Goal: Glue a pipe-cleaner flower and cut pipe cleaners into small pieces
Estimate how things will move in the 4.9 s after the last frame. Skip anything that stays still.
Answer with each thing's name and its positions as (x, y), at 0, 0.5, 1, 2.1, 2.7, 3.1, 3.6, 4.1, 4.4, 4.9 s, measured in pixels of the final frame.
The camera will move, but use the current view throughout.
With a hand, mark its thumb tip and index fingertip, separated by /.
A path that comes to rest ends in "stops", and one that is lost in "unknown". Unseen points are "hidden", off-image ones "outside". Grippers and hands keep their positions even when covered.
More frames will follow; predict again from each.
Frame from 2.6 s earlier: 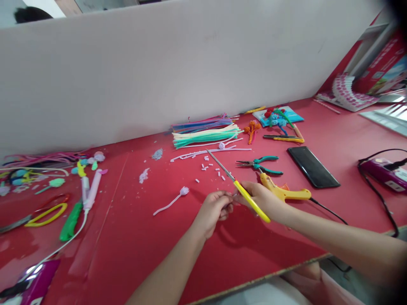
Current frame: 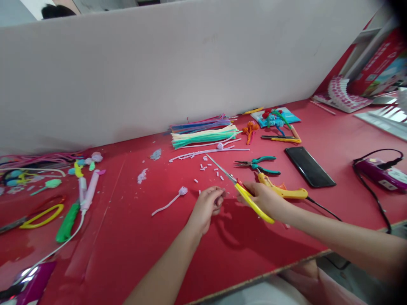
yellow-handled scissors: (238, 186) (234, 181) (246, 204) (243, 203) (243, 189) (234, 181) (243, 188) (242, 206) (244, 207) (242, 203)
short lilac pipe-cleaner piece: (223, 191) (232, 193) (212, 180) (218, 184) (220, 189) (230, 193) (214, 183) (212, 182) (213, 182) (218, 183)
left hand: (224, 191)/(225, 197) (227, 195)/(229, 200) (212, 184)/(213, 188) (219, 188)/(217, 193) (220, 191)/(220, 191) (227, 198)/(229, 195) (214, 188)/(214, 192) (212, 187)/(212, 190) (212, 187)/(212, 191) (218, 187)/(217, 191)
right hand: (238, 198)/(244, 200) (232, 193)/(239, 195) (246, 214)/(250, 216) (245, 218)/(254, 223) (243, 202)/(250, 208) (234, 196)/(235, 198) (241, 200)/(251, 204) (243, 220)/(249, 223) (243, 216)/(249, 222) (246, 214)/(253, 220)

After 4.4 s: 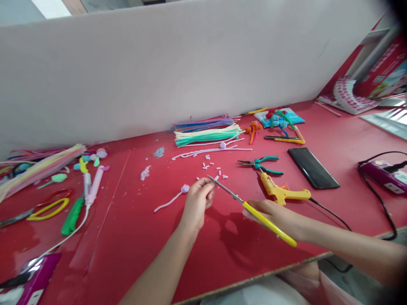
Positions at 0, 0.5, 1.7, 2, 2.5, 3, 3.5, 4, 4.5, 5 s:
yellow-handled scissors: (246, 205) (244, 201) (244, 190) (248, 202) (247, 204) (246, 202) (235, 180) (236, 180) (247, 206) (245, 206)
short lilac pipe-cleaner piece: (216, 180) (220, 181) (217, 181) (216, 179) (217, 179) (219, 184) (230, 192) (231, 192) (216, 182) (212, 183)
left hand: (215, 185)/(215, 189) (220, 186)/(219, 189) (217, 185)/(217, 189) (216, 183)/(217, 187) (216, 183)/(217, 187) (220, 184)/(219, 188) (229, 194)/(231, 189) (228, 193)/(231, 197) (213, 185)/(215, 190) (211, 184)/(212, 188)
right hand: (245, 214)/(251, 221) (248, 212)/(255, 219) (244, 202)/(253, 204) (248, 216)/(255, 220) (248, 215)/(256, 222) (246, 209)/(257, 220) (234, 193)/(237, 197) (231, 191)/(238, 196) (246, 218)/(257, 225) (245, 218)/(255, 226)

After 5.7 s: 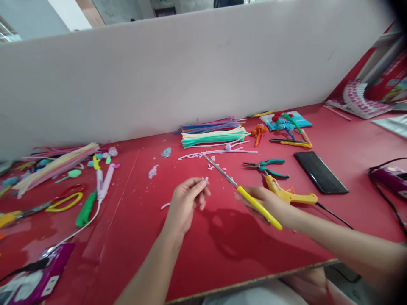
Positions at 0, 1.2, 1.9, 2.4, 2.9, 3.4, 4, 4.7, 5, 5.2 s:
yellow-handled scissors: (240, 190) (251, 171) (250, 171) (249, 171) (250, 171) (249, 172) (250, 170) stops
short lilac pipe-cleaner piece: (207, 180) (241, 181) stops
bunch of lilac pipe-cleaner snippets: (215, 166) (215, 166) (215, 166) (215, 166) (221, 167) (224, 172) (224, 172) (223, 177) (229, 191) (229, 198)
left hand: (205, 183)/(207, 186) (189, 157)/(190, 158) (179, 160)/(179, 160) (198, 162)/(200, 164) (212, 164)/(212, 165) (222, 157)/(224, 160) (215, 158)/(214, 160) (221, 166)/(226, 166) (228, 192)/(237, 194) (224, 183)/(229, 179)
right hand: (238, 200)/(248, 206) (242, 180)/(249, 184) (241, 178)/(247, 184) (242, 179)/(246, 183) (243, 180)/(248, 182) (244, 180)/(247, 183) stops

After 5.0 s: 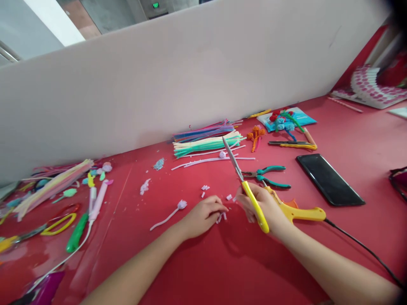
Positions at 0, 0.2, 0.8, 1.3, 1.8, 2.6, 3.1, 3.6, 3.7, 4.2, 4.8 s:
yellow-handled scissors: (245, 186) (245, 186) (240, 188) (221, 197) (235, 187) (230, 211) (244, 212) (241, 205) (238, 200) (239, 218) (238, 225)
short lilac pipe-cleaner piece: hidden hidden hidden hidden (221, 214) (205, 203) (226, 215) (227, 218) (226, 214) (199, 201) (191, 202)
bunch of lilac pipe-cleaner snippets: (221, 212) (222, 219) (222, 223) (219, 234) stops
left hand: (220, 212)/(231, 213) (215, 202)/(222, 195) (222, 211)/(231, 207) (219, 215)/(222, 212) (222, 217)/(222, 217) (206, 209)/(209, 207) (226, 220)/(227, 222) (225, 221)/(228, 223) (225, 217)/(227, 219) (200, 207)/(201, 205) (192, 206)/(193, 207)
right hand: (239, 196)/(245, 200) (239, 197)/(243, 200) (237, 202)/(240, 204) (223, 211)/(228, 213) (232, 199)/(234, 200) (231, 217)/(238, 214) (232, 218)/(233, 216) (230, 214)/(234, 220) (228, 211)/(231, 217) (234, 222)/(242, 215) (236, 227)/(242, 222)

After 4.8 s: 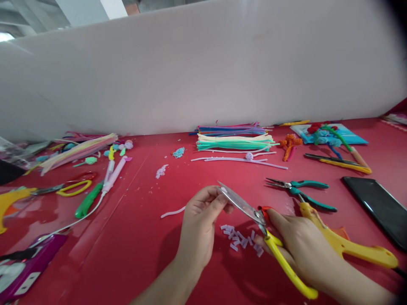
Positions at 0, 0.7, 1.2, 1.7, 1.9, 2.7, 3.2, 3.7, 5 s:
yellow-handled scissors: (268, 236) (269, 237) (293, 205) (286, 218) (272, 220) (264, 235) (264, 235) (280, 215) (260, 229)
short lilac pipe-cleaner piece: (225, 191) (223, 189) (263, 219) (263, 219) (235, 194) (220, 187) (220, 187) (249, 206) (224, 190)
left hand: (225, 197)/(227, 198) (224, 197)/(227, 195) (261, 219)/(266, 228) (261, 221)/(261, 223) (238, 203)/(238, 199) (222, 195)/(226, 196) (221, 194)/(226, 196) (247, 208)/(251, 211) (226, 197)/(228, 195)
right hand: (264, 239)/(272, 234) (265, 237)/(276, 237) (270, 216)/(267, 219) (267, 222)/(272, 226) (262, 229)/(273, 224) (262, 236)/(269, 232) (260, 236)/(270, 236) (263, 220)/(268, 227) (259, 233)/(267, 229)

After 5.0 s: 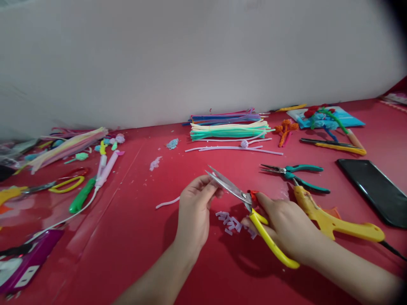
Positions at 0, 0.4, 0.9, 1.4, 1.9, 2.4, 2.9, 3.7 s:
yellow-handled scissors: (252, 214) (252, 215) (251, 216) (252, 216) (260, 203) (277, 193) (258, 205) (253, 213)
short lilac pipe-cleaner piece: (214, 177) (211, 175) (210, 175) (210, 174) (224, 181) (257, 211) (223, 179) (212, 175)
left hand: (216, 184)/(219, 182) (212, 183)/(216, 182) (211, 183)/(214, 183) (212, 183)/(215, 183) (225, 187)/(228, 187) (257, 211)/(262, 217) (226, 187)/(226, 185) (215, 183)/(219, 181)
right hand: (252, 218)/(260, 213) (252, 217)/(261, 212) (253, 218)/(263, 215) (252, 218)/(262, 217) (251, 210)/(261, 215) (260, 206)/(262, 215) (253, 214)/(263, 209) (253, 216)/(261, 213)

